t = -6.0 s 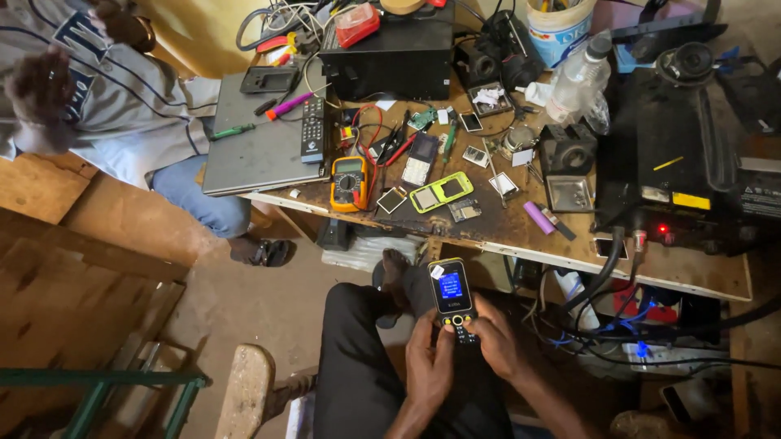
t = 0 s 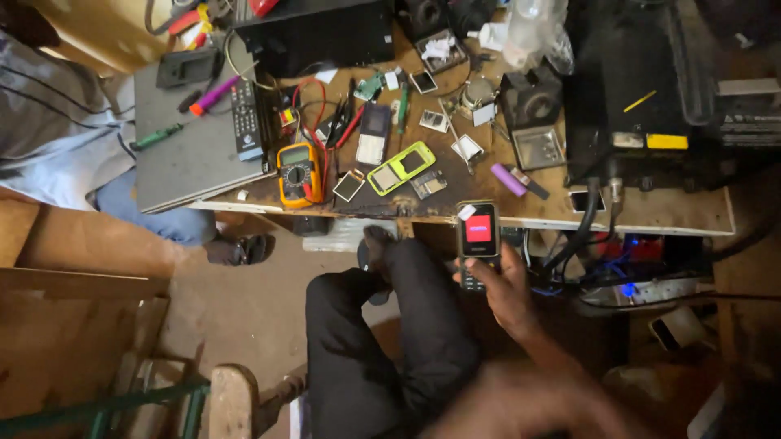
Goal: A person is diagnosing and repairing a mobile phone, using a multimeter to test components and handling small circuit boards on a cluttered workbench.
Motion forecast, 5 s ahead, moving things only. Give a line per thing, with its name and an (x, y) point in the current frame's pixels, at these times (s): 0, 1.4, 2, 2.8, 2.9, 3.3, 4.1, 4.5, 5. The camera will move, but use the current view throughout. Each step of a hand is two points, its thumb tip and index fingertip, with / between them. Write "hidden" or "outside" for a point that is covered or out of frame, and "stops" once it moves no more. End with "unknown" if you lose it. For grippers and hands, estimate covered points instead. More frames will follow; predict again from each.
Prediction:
black and yellow keypad phone: (478, 244) (581, 77) (652, 63) stops
left hand: outside (590, 69)/(568, 83) (650, 67)/(630, 95) (327, 312)/(332, 299) (326, 311)/(332, 298) (354, 300)/(357, 287) (334, 305)/(339, 299) (378, 258)/(387, 238) (367, 248)/(369, 240)
right hand: (468, 260)/(472, 245) (513, 216)/(480, 217) (498, 221)/(475, 227) (510, 227)/(503, 220) (517, 232)/(510, 226) (559, 257)/(552, 253) (472, 311)/(464, 285) (353, 171)/(350, 164) (329, 111)/(331, 108)

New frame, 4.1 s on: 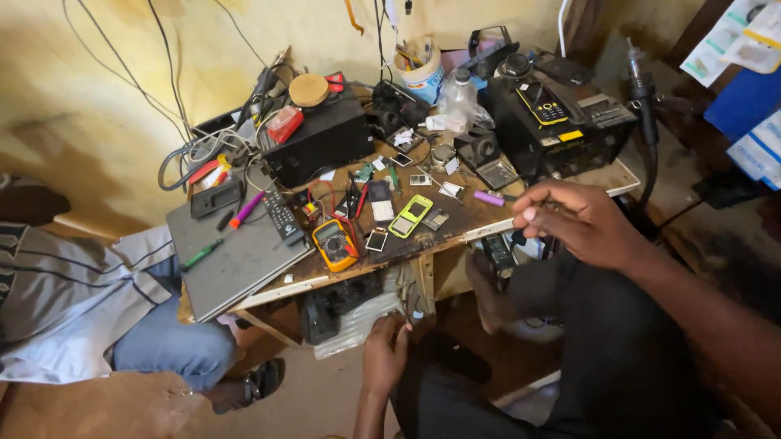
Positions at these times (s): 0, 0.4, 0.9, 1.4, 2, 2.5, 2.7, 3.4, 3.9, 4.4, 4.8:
left hand: (406, 327)/(407, 324) (427, 274)/(426, 260) (414, 271)/(413, 267) (394, 264)/(396, 261) (410, 268)/(411, 266) (406, 266)/(406, 265) (406, 264)/(399, 253) (414, 267)/(414, 263) (412, 261)/(413, 261) (361, 260)/(352, 253) (363, 259)/(353, 251)
right hand: (529, 213)/(515, 209) (394, 205)/(387, 206) (354, 185)/(353, 183) (359, 160)/(352, 159) (407, 135)/(400, 136) (415, 131)/(412, 133) (443, 150)/(442, 157) (422, 147)/(417, 145) (398, 162)/(401, 165) (376, 230)/(368, 224) (382, 218)/(362, 212)

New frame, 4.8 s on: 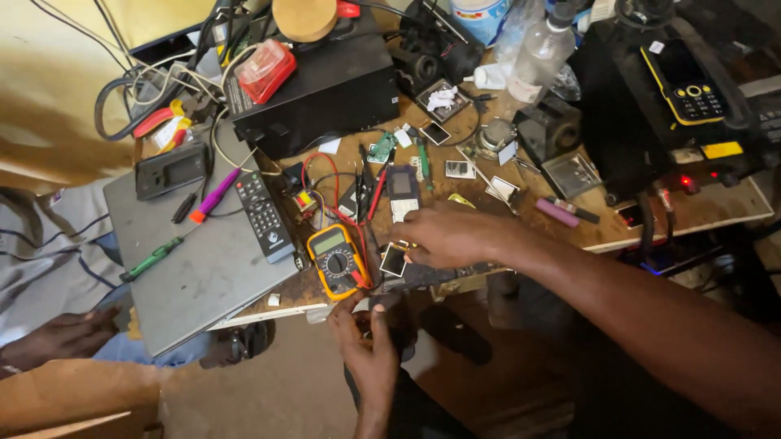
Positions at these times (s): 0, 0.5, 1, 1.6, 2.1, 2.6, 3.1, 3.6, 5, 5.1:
blue phone front housing with white keypad: (403, 193) (403, 193) (403, 193) (403, 193) (403, 193) (402, 197) (419, 193) (415, 189) (391, 196) (391, 196)
left hand: (376, 310)/(362, 294) (378, 310)/(363, 295) (384, 310)/(386, 304) (396, 313)/(404, 312) (398, 313)/(406, 312) (400, 313)/(409, 313) stops
right hand: (408, 259)/(378, 241) (424, 254)/(413, 239) (436, 238)/(420, 219) (476, 150)/(464, 142) (482, 140)/(481, 138) (431, 211)/(389, 199) (438, 197)/(408, 180) (437, 194)/(408, 188) (434, 202)/(427, 202) (429, 203)/(424, 202)

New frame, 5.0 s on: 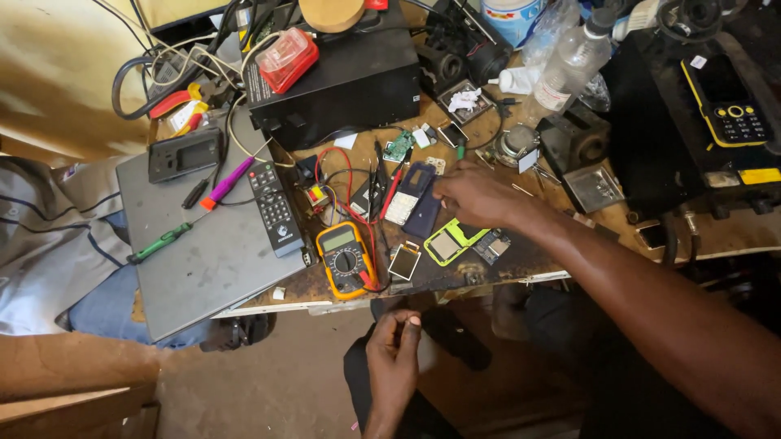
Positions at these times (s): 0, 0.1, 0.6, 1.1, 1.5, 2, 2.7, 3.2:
right hand: (448, 206)/(441, 206) (443, 207)/(438, 205) (441, 212)/(430, 209) (446, 198)/(439, 195) (464, 170)/(456, 167) (463, 171)/(457, 165) (477, 177)/(467, 171) (478, 179)/(476, 180)

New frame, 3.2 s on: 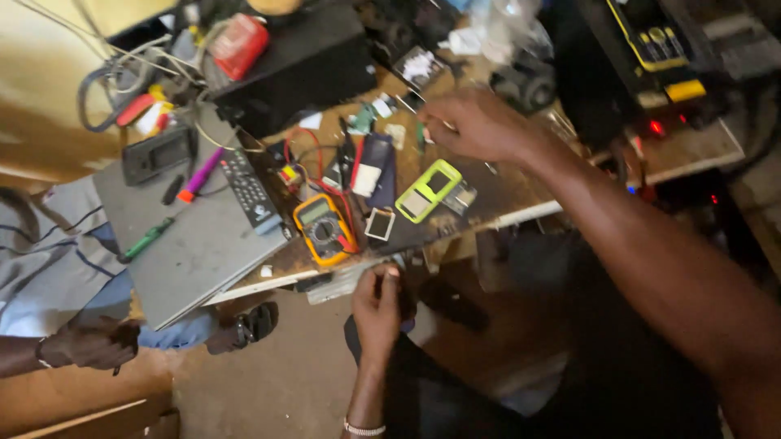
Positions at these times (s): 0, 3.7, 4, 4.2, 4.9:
left hand: (392, 273)/(398, 275) (410, 270)/(397, 243) (407, 270)/(395, 243) (403, 271)/(396, 244) (396, 272)/(392, 249)

